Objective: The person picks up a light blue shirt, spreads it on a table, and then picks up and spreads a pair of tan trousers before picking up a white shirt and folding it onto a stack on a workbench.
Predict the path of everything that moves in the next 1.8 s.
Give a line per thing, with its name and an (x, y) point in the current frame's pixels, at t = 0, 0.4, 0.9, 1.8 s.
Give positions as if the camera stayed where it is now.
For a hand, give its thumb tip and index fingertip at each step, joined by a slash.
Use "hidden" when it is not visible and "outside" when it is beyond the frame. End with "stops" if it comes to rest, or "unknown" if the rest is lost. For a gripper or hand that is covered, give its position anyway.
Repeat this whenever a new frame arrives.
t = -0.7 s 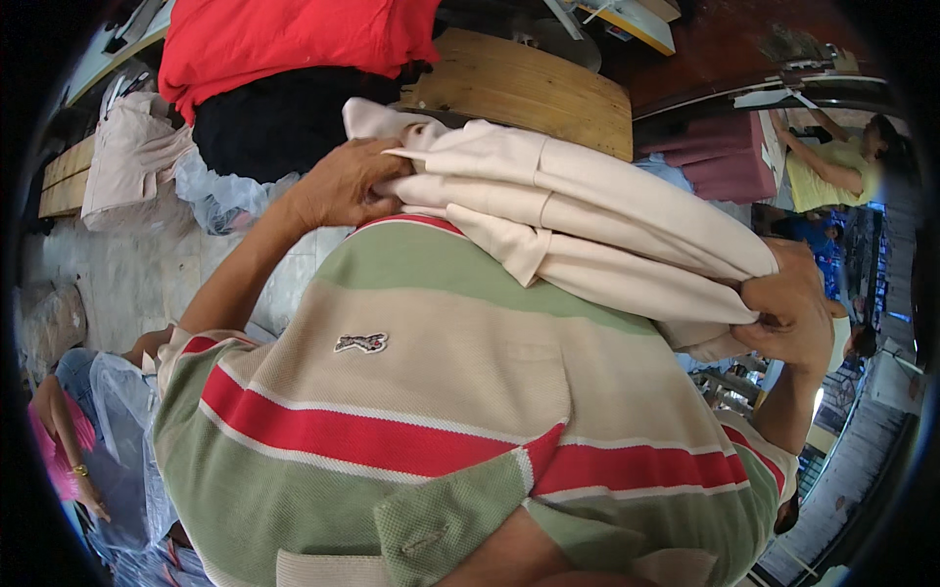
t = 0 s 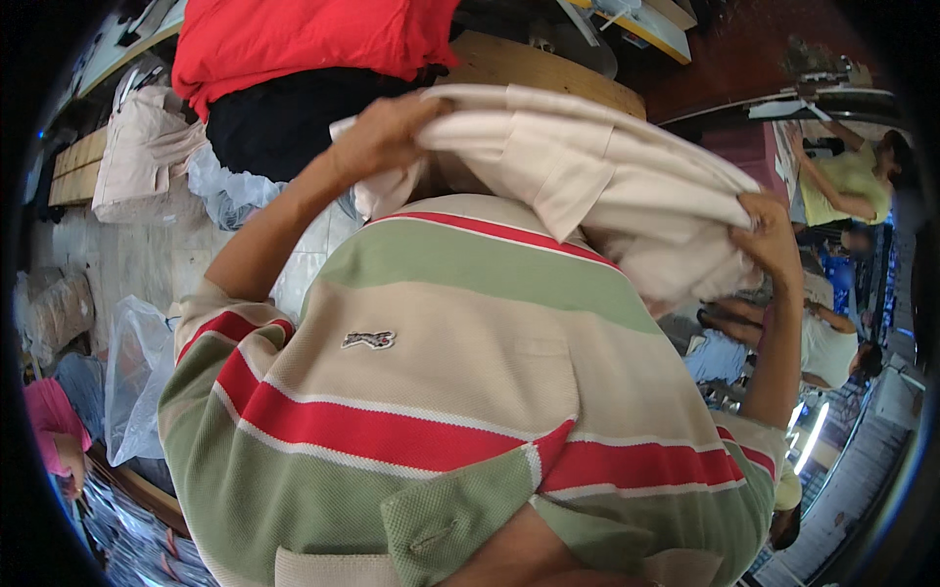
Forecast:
stack of cream shirts: (573, 169) (606, 83) (596, 34) (543, 98)
left hand: (429, 145)/(447, 111) outside outside (471, 94)/(478, 88)
right hand: (741, 229)/(742, 208) (729, 143)/(729, 129) (694, 97)/(691, 88) (615, 167)/(616, 175)

